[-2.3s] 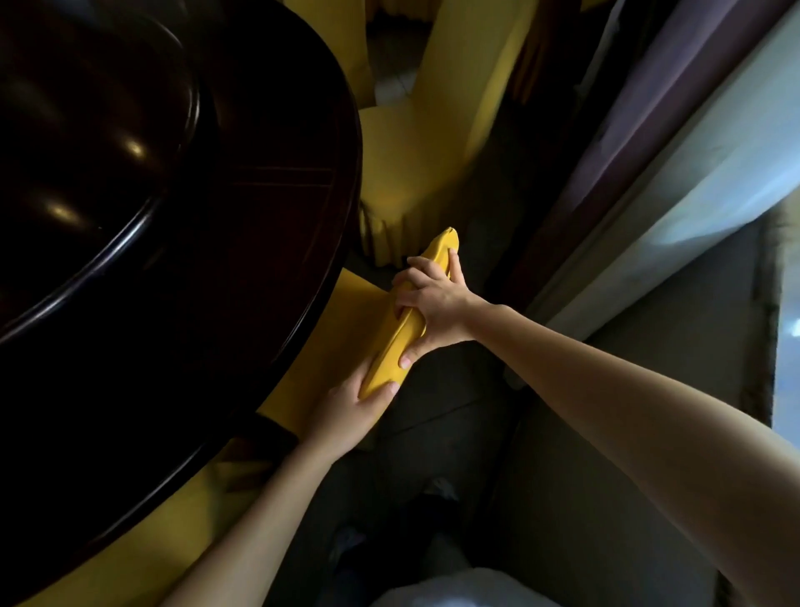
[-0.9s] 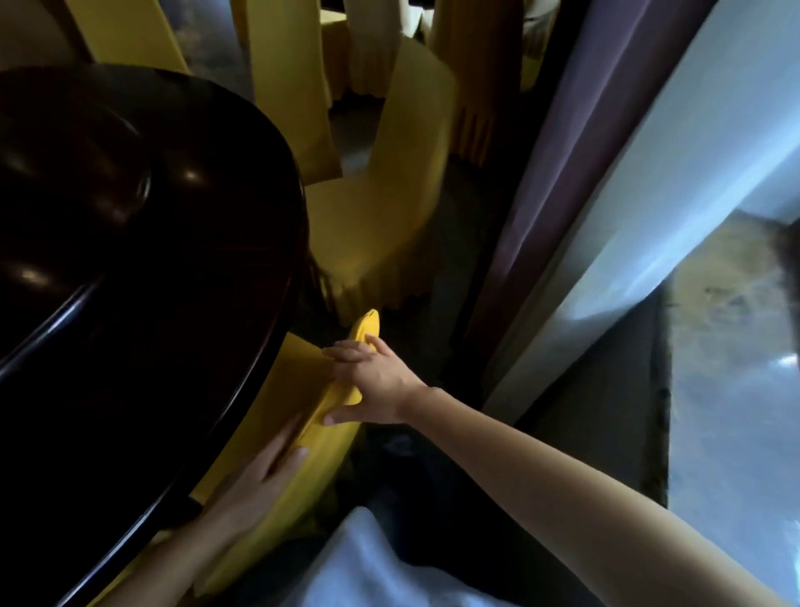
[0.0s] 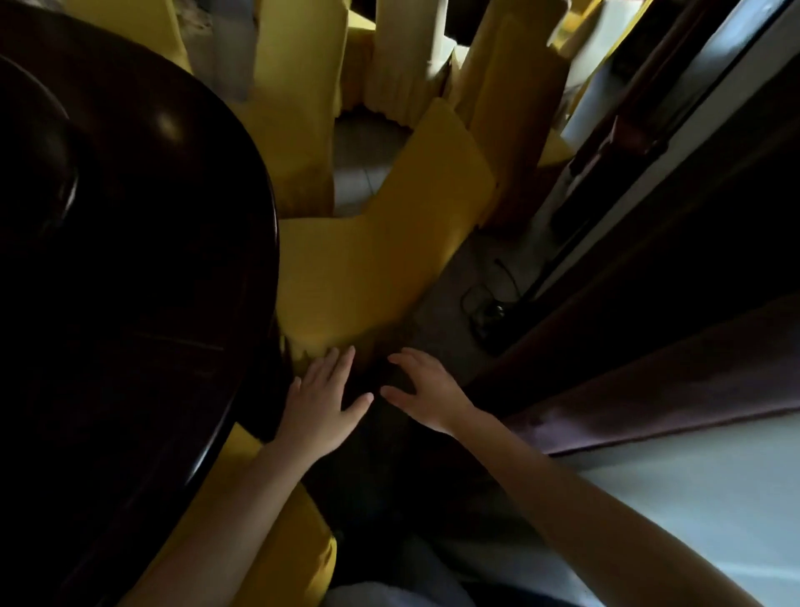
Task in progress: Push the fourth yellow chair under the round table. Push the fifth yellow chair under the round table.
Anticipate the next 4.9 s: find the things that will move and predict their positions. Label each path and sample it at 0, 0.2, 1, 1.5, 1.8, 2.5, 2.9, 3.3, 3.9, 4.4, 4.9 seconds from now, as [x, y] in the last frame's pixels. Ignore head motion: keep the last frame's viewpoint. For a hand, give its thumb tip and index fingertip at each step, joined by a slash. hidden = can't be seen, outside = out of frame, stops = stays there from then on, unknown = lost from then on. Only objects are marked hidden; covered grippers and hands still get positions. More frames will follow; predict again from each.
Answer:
yellow covered chair: [375, 244] [375, 244] [375, 244] [375, 244] [375, 244] [372, 255] [374, 253] [366, 255] [321, 261] [299, 266] [292, 267]
left hand: [371, 389]/[350, 344] [384, 355]/[360, 317] [494, 223]/[477, 191] [486, 153]/[470, 130] [462, 133]/[444, 115] [461, 127]/[417, 151] [495, 139]/[454, 166] [482, 143]/[448, 163] [419, 138]/[395, 165] [374, 137]/[350, 167] [353, 139]/[330, 167]
right hand: [381, 386]/[390, 353] [381, 351]/[385, 328] [524, 235]/[522, 220] [512, 163]/[511, 146] [479, 137]/[474, 119] [458, 128]/[441, 135] [471, 130]/[442, 142] [461, 126]/[433, 138] [397, 127]/[377, 131] [356, 128]/[338, 131] [336, 126]/[318, 129]

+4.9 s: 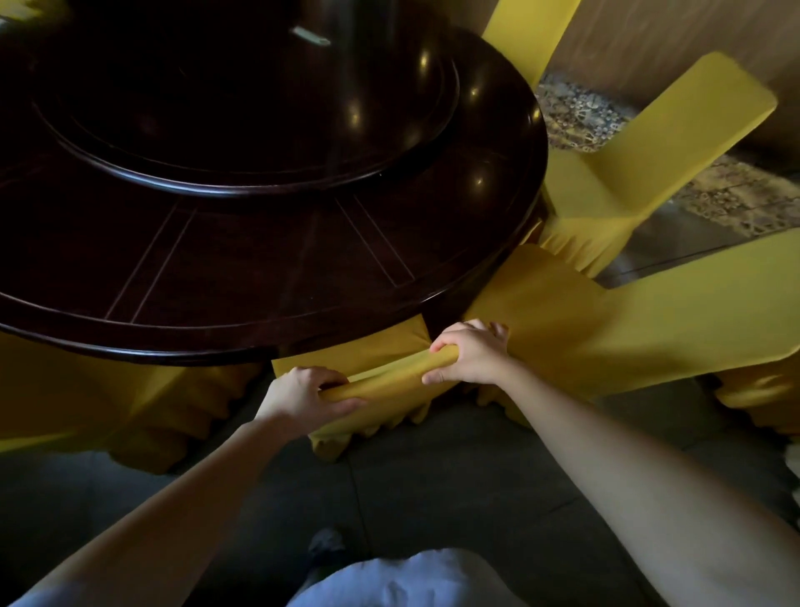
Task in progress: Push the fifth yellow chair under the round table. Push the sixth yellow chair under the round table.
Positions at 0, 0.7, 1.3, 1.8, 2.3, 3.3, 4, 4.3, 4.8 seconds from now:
yellow covered chair: [369, 386] [394, 368] stops
left hand: [365, 399]/[349, 380] [396, 352]/[390, 340] [772, 282]/[754, 204] outside outside outside outside/[765, 297] outside/[766, 279] [758, 314]/[720, 312]
right hand: [418, 374]/[429, 353] [435, 363]/[444, 334] [743, 311]/[743, 251] outside outside outside/[790, 203] outside/[762, 268] outside/[756, 260] outside/[742, 279]

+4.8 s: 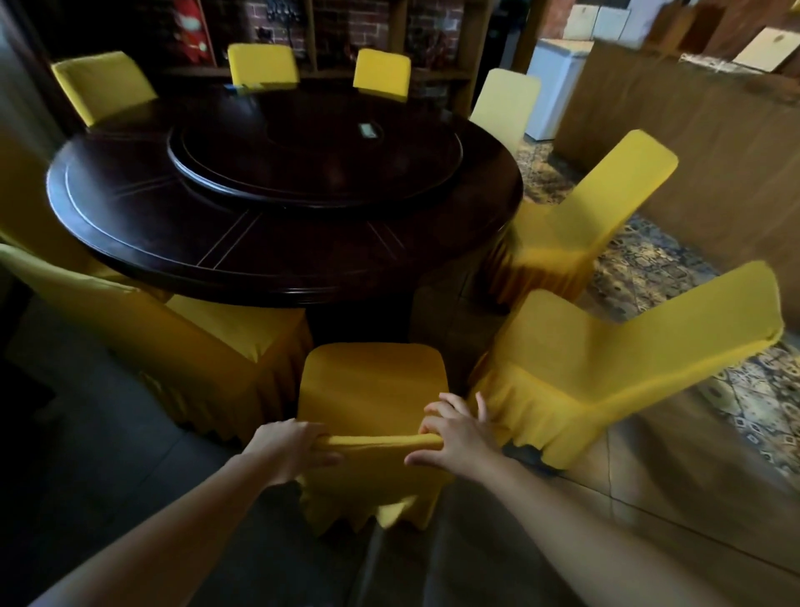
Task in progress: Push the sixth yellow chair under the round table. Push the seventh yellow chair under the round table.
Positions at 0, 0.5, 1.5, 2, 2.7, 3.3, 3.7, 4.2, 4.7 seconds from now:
yellow covered chair: [372, 432] [362, 426] [366, 415] [386, 396] [387, 375] [398, 378] stops
left hand: [343, 452]/[335, 434] [303, 429]/[294, 411] [310, 417]/[299, 411] [369, 378]/[355, 369] [387, 336]/[370, 334] [428, 303]/[418, 282] [557, 289]/[561, 262] [776, 347]/[769, 316] outside
right hand: [405, 457]/[419, 436] [362, 444]/[378, 423] [421, 405]/[391, 396] [436, 378]/[437, 364] [443, 338]/[441, 329] [455, 311]/[465, 290] [568, 300]/[590, 285] [792, 363]/outside outside

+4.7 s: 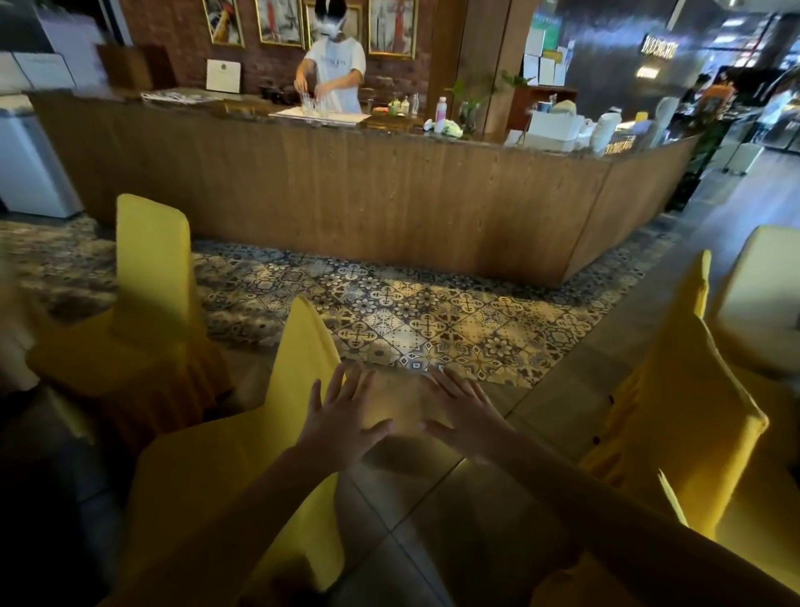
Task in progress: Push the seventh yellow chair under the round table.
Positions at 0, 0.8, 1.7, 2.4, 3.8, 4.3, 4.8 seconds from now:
yellow covered chair: [250, 463] [250, 463] [250, 463] [269, 444] [155, 427] [156, 417] [153, 398]
left hand: [394, 424]/[374, 364] [348, 287]/[323, 269] [309, 329]/[266, 346] [339, 338]/[302, 365] [185, 348]/[165, 397] [175, 349]/[155, 395] [174, 331]/[128, 360]
right hand: [417, 424]/[420, 370] [352, 286]/[344, 267] [311, 309]/[271, 321] [324, 331]/[311, 334] [189, 336]/[171, 340] [182, 336]/[166, 337] [189, 313]/[164, 313]

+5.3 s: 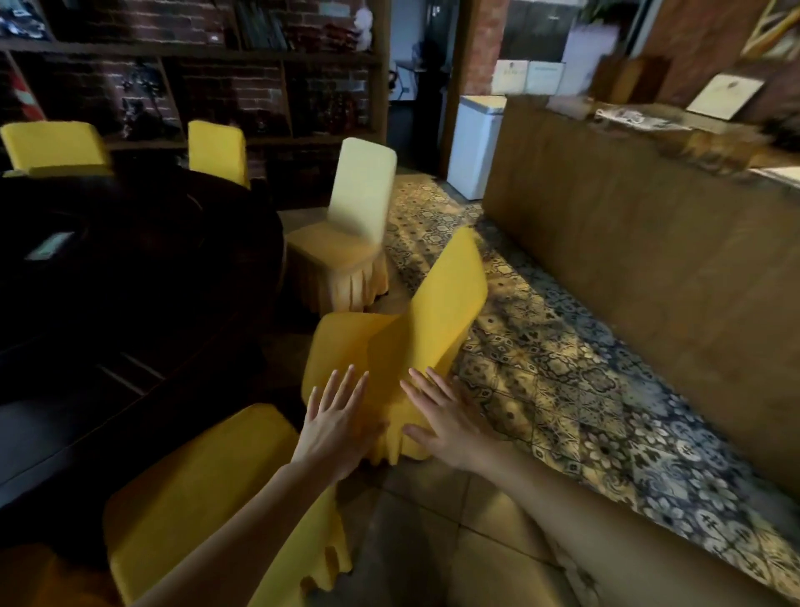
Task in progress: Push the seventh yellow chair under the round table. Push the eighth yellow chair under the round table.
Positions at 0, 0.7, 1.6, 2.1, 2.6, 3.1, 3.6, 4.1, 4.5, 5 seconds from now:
yellow covered chair: [394, 350] [394, 350] [394, 350] [394, 350] [394, 350] [396, 341] [377, 329] [357, 321] [342, 316] [343, 314]
left hand: [390, 421]/[369, 364] [538, 319]/[508, 288] [522, 216]/[498, 207] [488, 192]/[448, 195] [476, 249]/[449, 267] [478, 248]/[458, 267] [449, 240]/[428, 262] [419, 234]/[401, 258] [396, 232]/[381, 258] [394, 234]/[379, 255]
right hand: [399, 423]/[401, 377] [541, 326]/[538, 298] [519, 237]/[515, 223] [478, 208]/[463, 199] [471, 242]/[448, 242] [468, 243]/[458, 245] [438, 243]/[425, 243] [408, 238]/[396, 238] [388, 235]/[375, 237] [386, 229]/[377, 236]

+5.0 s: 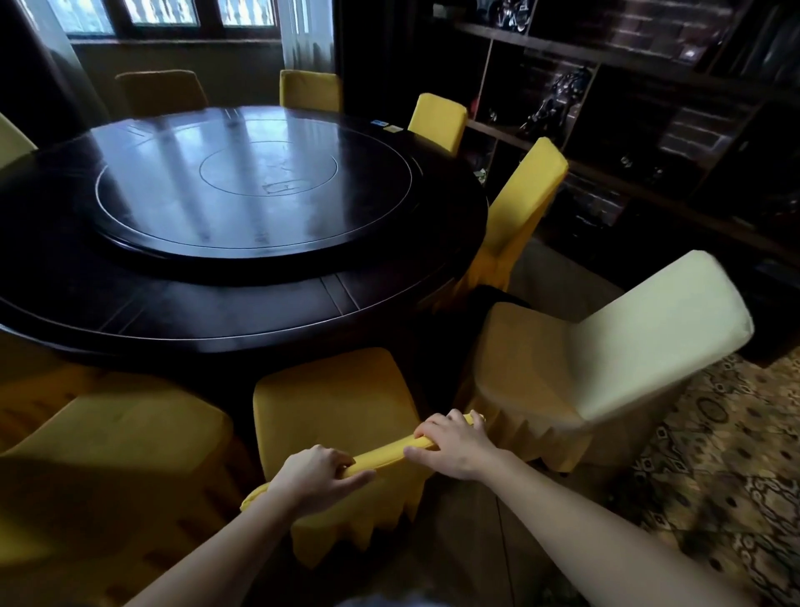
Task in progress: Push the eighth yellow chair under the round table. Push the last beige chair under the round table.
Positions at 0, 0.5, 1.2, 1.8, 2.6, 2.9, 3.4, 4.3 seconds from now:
yellow covered chair: [344, 448] [446, 379] stops
beige covered chair: [585, 363] [585, 363] [585, 363] [585, 363] [585, 363] [585, 363] [585, 363] [551, 340]
left hand: [378, 470]/[356, 463] [449, 403]/[439, 371] [774, 365]/[764, 323] outside/[792, 288] [779, 236]/[732, 225] [755, 214]/[689, 209] [748, 282]/[693, 282] [681, 274]/[658, 296]
right hand: [405, 445]/[416, 432] [472, 401]/[479, 371] [775, 382]/[788, 349] outside [744, 258]/[735, 240] [718, 230]/[698, 215] [723, 280]/[684, 274] [671, 262]/[652, 258]

